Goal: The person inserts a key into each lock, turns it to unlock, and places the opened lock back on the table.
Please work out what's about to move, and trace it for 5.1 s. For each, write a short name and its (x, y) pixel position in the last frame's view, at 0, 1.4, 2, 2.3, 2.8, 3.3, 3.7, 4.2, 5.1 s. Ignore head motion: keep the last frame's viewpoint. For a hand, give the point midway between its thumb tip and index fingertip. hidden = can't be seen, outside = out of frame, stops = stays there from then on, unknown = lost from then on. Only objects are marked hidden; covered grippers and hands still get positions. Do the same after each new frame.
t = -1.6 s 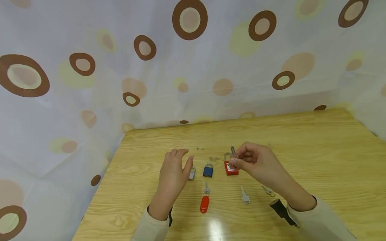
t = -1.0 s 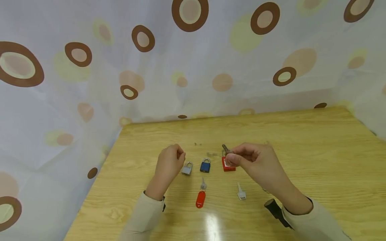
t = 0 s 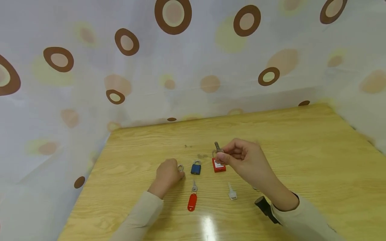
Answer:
silver padlock: (180, 169) (176, 149) (183, 136) (188, 130) (197, 130) (196, 129) (197, 129) (206, 133) (209, 136)
silver key with metal ring: (218, 149) (212, 152) (212, 150) (215, 147) (215, 147) (214, 148) (212, 154) stops
left hand: (184, 172) (183, 150) (190, 137) (195, 131) (201, 129) (200, 129) (201, 131) (208, 134) (212, 135)
right hand: (223, 154) (215, 157) (216, 155) (217, 152) (218, 152) (217, 153) (214, 158) (217, 160) (218, 159)

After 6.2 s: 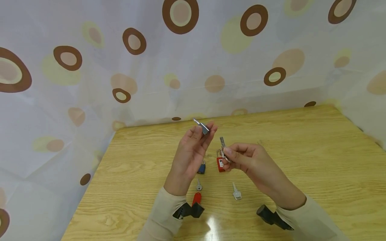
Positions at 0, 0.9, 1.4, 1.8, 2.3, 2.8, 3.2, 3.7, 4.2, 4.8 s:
silver padlock: (203, 128) (209, 131) (213, 135) (214, 135) (216, 135) (221, 134) (222, 134) (223, 135) (223, 135) (219, 132)
silver key with metal ring: (224, 147) (219, 151) (217, 154) (217, 154) (218, 152) (224, 146) (224, 147) (225, 148) (223, 149) (220, 146)
left hand: (205, 126) (209, 132) (212, 135) (213, 137) (215, 137) (221, 134) (222, 134) (225, 134) (223, 135) (218, 133)
right hand: (227, 152) (223, 156) (221, 158) (221, 156) (222, 155) (225, 149) (226, 147) (226, 151) (226, 153) (232, 136)

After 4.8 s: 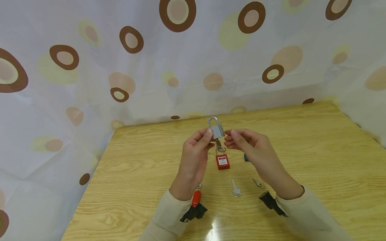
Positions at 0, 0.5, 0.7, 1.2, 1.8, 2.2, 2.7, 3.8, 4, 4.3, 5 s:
silver padlock: (217, 130) (225, 134) (227, 134) (222, 141) (218, 146) (215, 148) (215, 149) (214, 152) (213, 153) (209, 157) (186, 167)
silver key with metal ring: (219, 144) (225, 147) (225, 148) (223, 152) (220, 159) (218, 163) (217, 164) (218, 166) (217, 167) (214, 171) (188, 181)
left hand: (217, 131) (224, 135) (226, 136) (215, 130) (219, 136) (215, 135) (215, 135) (220, 133) (221, 134) (217, 137) (196, 147)
right hand: (230, 134) (230, 137) (231, 138) (227, 143) (224, 148) (222, 150) (222, 150) (221, 152) (220, 154) (215, 157) (193, 168)

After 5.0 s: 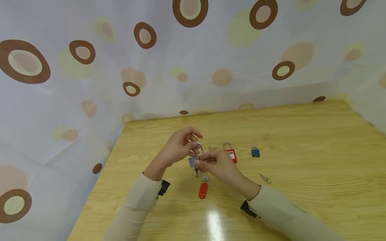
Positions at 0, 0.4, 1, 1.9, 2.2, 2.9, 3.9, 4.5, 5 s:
silver padlock: (194, 159) (185, 170) (182, 173) (184, 170) (184, 170) (185, 169) hidden (183, 170) (183, 170)
silver key with metal ring: (197, 172) (186, 181) (182, 183) (183, 180) (184, 178) (184, 178) hidden hidden hidden
left hand: (204, 140) (195, 151) (192, 156) (194, 157) (195, 159) (196, 159) (207, 176) stops
right hand: (201, 160) (191, 171) (190, 177) (193, 175) (196, 173) (209, 166) (217, 164) (218, 164) (220, 161)

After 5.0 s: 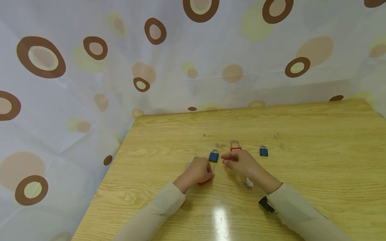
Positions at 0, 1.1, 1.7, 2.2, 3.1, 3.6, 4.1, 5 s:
key with red tag: (207, 179) (218, 159) (221, 155) (225, 153) (237, 144) (245, 144) (246, 147) (244, 152)
blue padlock: (214, 156) (214, 156) (214, 156) (214, 156) (214, 156) (216, 156) (217, 155) (213, 139)
left hand: (216, 174) (220, 156) (225, 158) (227, 160) (214, 149) (219, 156) (221, 156) (220, 139)
right hand: (226, 158) (223, 157) (224, 154) (227, 149) (235, 137) (239, 136) (239, 136) (236, 141)

